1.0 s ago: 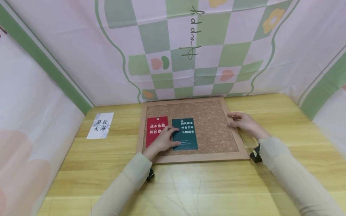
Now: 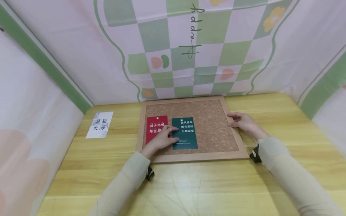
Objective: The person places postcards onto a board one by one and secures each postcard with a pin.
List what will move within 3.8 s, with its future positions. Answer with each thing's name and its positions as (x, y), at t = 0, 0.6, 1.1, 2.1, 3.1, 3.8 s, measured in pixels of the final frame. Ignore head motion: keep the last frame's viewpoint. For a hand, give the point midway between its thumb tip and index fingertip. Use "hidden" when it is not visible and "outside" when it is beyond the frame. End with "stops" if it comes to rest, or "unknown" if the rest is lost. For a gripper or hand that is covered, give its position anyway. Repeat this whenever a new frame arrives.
left hand: (186, 133) (183, 132) (179, 125) (106, 110) (99, 126) (101, 130)

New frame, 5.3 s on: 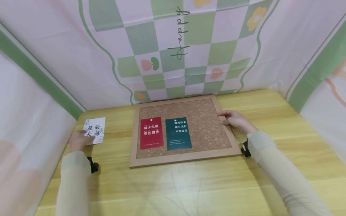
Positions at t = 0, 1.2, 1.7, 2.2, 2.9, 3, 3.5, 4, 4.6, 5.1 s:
white postcard with black Chinese characters: (94, 131) (109, 116) (124, 111) (135, 112) (154, 114) (158, 115) (176, 119) (192, 124) (201, 127) (204, 129)
left hand: (96, 135) (109, 115) (124, 112) (135, 115) (154, 117) (157, 117) (176, 121) (192, 125) (201, 128) (204, 129)

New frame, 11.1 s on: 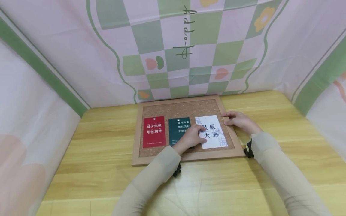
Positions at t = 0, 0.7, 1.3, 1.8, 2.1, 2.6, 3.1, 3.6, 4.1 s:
right hand: (230, 119) (231, 119) (231, 119) (235, 115) (239, 112) (244, 111) (244, 113) (250, 113) (252, 117)

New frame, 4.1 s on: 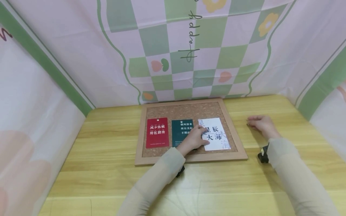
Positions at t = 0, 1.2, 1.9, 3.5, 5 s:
small metal thumbtack: (248, 124) (247, 124) (246, 120) (240, 120) (226, 114)
right hand: (255, 120) (253, 121) (253, 118) (248, 119) (232, 112)

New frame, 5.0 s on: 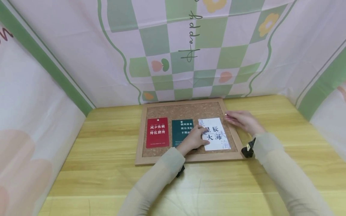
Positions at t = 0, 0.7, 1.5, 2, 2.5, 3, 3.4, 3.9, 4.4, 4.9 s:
small metal thumbtack: (226, 114) (216, 115) (210, 118) (209, 119) stops
right hand: (233, 113) (224, 114) (219, 116) (217, 118) stops

